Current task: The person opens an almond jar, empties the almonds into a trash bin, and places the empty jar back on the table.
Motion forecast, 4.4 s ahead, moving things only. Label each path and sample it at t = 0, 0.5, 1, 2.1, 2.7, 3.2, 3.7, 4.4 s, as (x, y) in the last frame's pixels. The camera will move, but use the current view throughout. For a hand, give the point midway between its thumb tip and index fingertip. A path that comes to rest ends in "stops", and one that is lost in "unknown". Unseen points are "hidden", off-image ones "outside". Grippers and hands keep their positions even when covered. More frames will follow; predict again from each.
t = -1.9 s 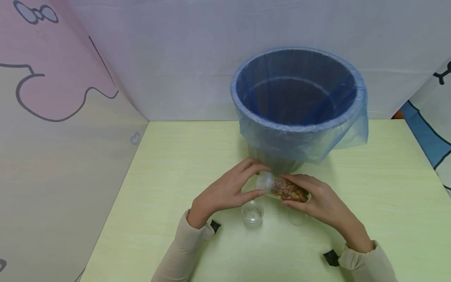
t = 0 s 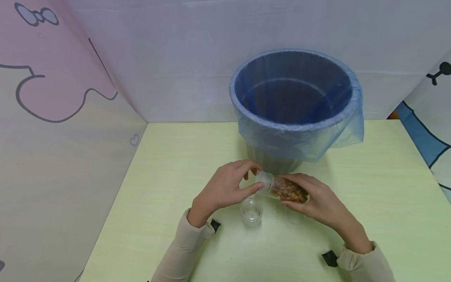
translucent round jar lid: (262, 182) (260, 180) (256, 178) (247, 183) (242, 187) (242, 189) (243, 191) hidden
left hand: (261, 180) (258, 179) (252, 178) (245, 183) (241, 186) (238, 189) (239, 191) unknown

